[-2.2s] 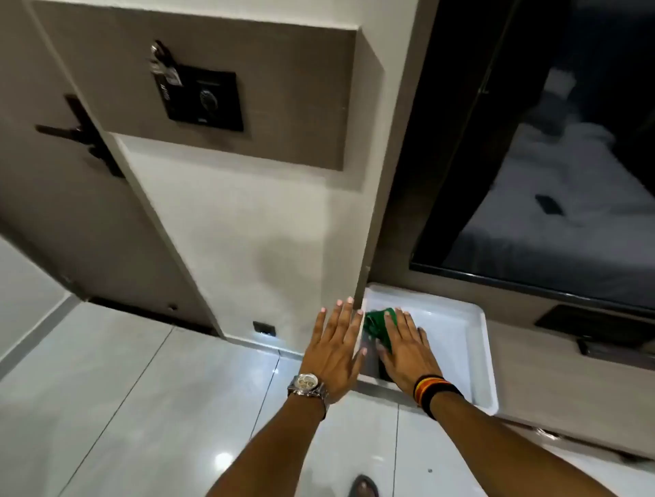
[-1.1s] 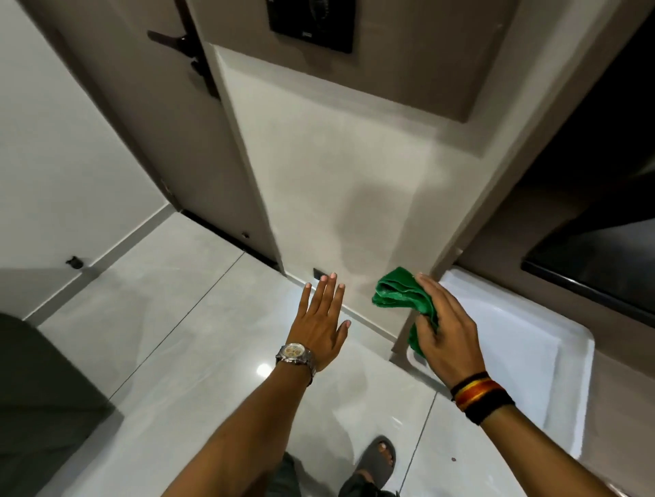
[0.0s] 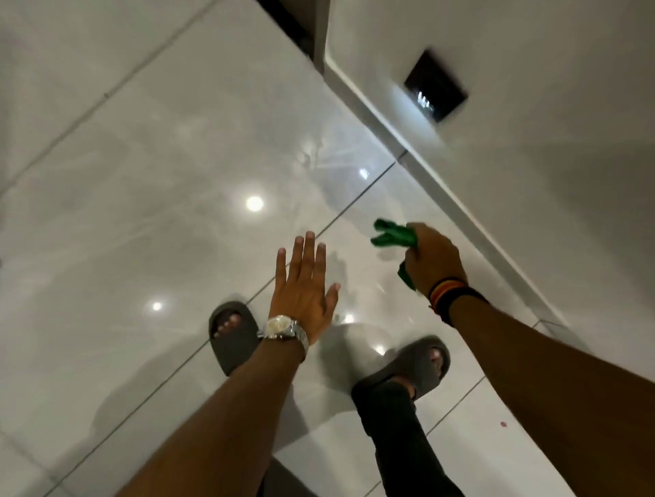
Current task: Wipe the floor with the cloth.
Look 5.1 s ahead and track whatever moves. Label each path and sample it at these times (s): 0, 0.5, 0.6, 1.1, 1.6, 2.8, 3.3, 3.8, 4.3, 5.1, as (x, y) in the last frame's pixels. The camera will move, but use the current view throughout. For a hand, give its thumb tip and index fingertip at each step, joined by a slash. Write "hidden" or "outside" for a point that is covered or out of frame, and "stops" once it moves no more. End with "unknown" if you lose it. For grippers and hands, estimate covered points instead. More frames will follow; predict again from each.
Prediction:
green cloth: (399, 243) (383, 262) (383, 266) (403, 199) (400, 195) (391, 180) (368, 157) (330, 111) (365, 172) (317, 95)
left hand: (335, 281)/(319, 241) (331, 225)/(319, 195) (328, 209)/(314, 180) (322, 179)/(309, 149) (320, 175)/(314, 142) stops
right hand: (417, 256)/(405, 233) (361, 267)/(367, 243) (367, 268)/(370, 244) (392, 200)/(395, 176) (385, 191)/(391, 169) (375, 180)/(380, 160) (354, 155)/(356, 135) (318, 107)/(312, 85) (372, 157)/(376, 137) (304, 100)/(302, 77)

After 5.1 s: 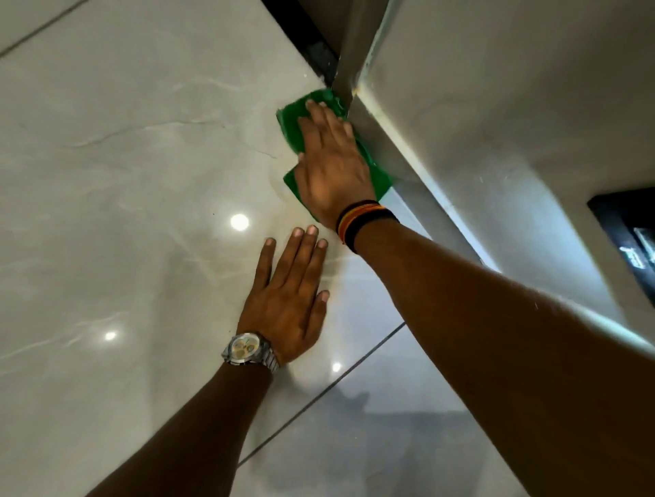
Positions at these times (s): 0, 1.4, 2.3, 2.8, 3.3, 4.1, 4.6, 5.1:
green cloth: (332, 150) (403, 236) (456, 317) (469, 367) (453, 304) (428, 270) (337, 149) (430, 276)
left hand: (322, 287)/(316, 237) (320, 285)/(316, 234) (344, 338)/(328, 292) (344, 339)/(329, 292) (347, 340)/(332, 292) (324, 295)/(316, 245) stops
right hand: (308, 157)/(308, 115) (378, 243)/(381, 197) (433, 314)/(437, 278) (434, 378)/(442, 335) (430, 304)/(433, 269) (399, 269)/(398, 233) (315, 151)/(310, 104) (394, 276)/(400, 239)

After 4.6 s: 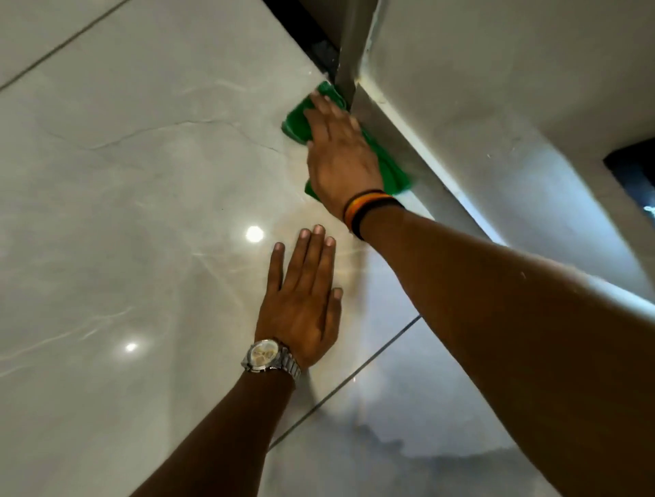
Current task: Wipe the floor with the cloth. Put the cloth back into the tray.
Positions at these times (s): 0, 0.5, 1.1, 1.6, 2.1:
green cloth: (343, 143) (442, 267) (454, 401) hidden hidden
left hand: (332, 285)/(324, 236) (332, 284)/(323, 235) (306, 426)/(294, 351) unknown
right hand: (322, 146)/(315, 100) (405, 269)/(410, 231) (461, 453)/(449, 380) unknown

